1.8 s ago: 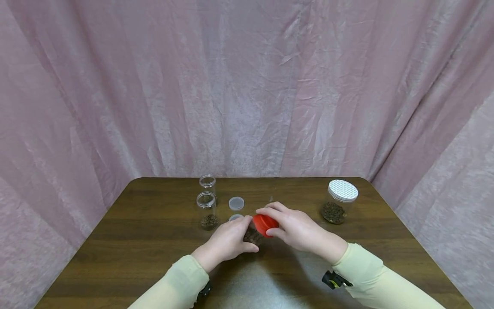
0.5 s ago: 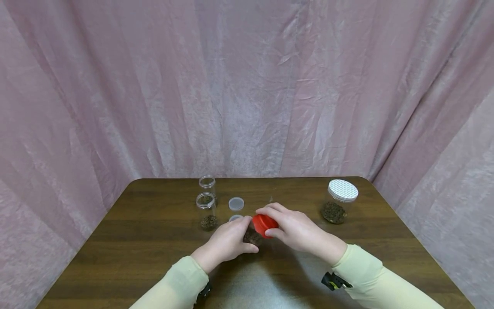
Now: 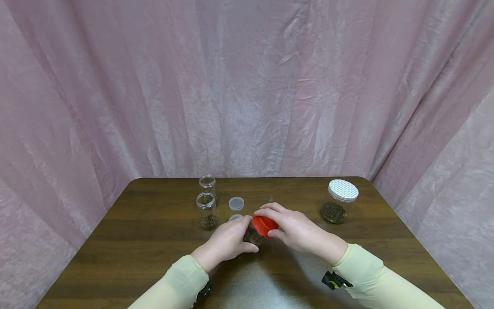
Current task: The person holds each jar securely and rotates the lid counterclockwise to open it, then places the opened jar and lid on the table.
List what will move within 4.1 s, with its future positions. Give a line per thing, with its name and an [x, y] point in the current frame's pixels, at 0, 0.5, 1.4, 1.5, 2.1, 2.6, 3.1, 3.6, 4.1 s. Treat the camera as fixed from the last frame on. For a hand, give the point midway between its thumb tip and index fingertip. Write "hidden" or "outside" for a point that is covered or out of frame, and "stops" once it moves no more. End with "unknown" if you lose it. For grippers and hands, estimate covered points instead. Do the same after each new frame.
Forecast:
red lid: [265, 225] [266, 224] [266, 225] [266, 226] [269, 222] [278, 217] [286, 213] [287, 219] [287, 223]
small clear jar of tea leaves: [253, 233] [253, 234] [254, 234] [254, 234] [254, 233] [259, 230] stops
left hand: [253, 237] [253, 238] [253, 238] [253, 238] [254, 237] [257, 234] [256, 232] [255, 231] [259, 225]
right hand: [259, 222] [258, 218] [258, 222] [259, 222] [262, 219] [270, 214] [278, 209] [280, 215] [279, 219]

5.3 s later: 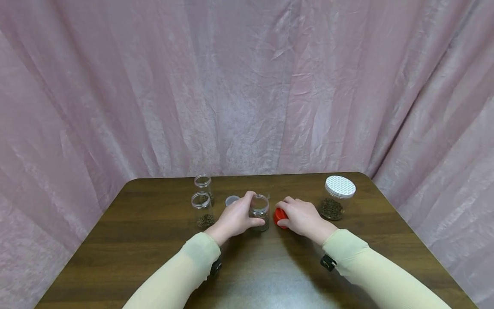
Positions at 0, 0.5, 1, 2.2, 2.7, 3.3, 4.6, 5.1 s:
red lid: [282, 218] [282, 215] [282, 205] [279, 194] stops
small clear jar of tea leaves: [259, 213] [259, 207] [259, 200] [258, 188] stops
left hand: [259, 209] [258, 203] [258, 196] [255, 180] [259, 180] [260, 197] [260, 211] unknown
right hand: [276, 215] [280, 222] [278, 214] [274, 202] [279, 199] [301, 195] [331, 195] [331, 195]

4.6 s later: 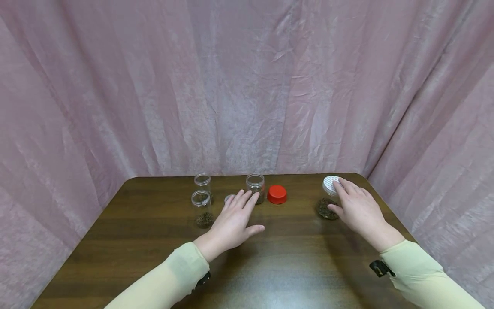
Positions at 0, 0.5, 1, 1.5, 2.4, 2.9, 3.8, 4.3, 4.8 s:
clear jar with white patterned lid: [330, 198] [330, 198] [323, 199] [307, 202] [275, 212] [261, 218] [256, 224] [260, 223] [261, 222]
right hand: [328, 194] [328, 195] [321, 197] [306, 201] [276, 213] [263, 220] [260, 225] [267, 223] [269, 223]

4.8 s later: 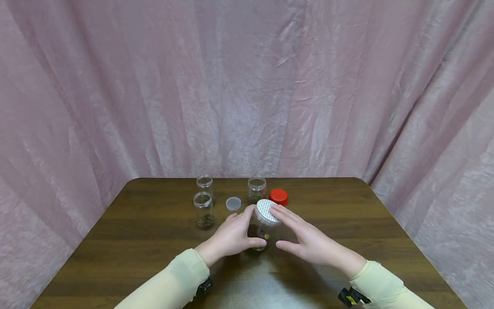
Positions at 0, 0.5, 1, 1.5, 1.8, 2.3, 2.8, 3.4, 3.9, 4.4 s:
clear jar with white patterned lid: [263, 224] [258, 226] [256, 229] [254, 227] stops
left hand: [259, 222] [255, 224] [250, 228] [249, 229] stops
right hand: [271, 225] [267, 227] [266, 225] [259, 215] [256, 212] [255, 213] [253, 215] [255, 217] [254, 219] [253, 210]

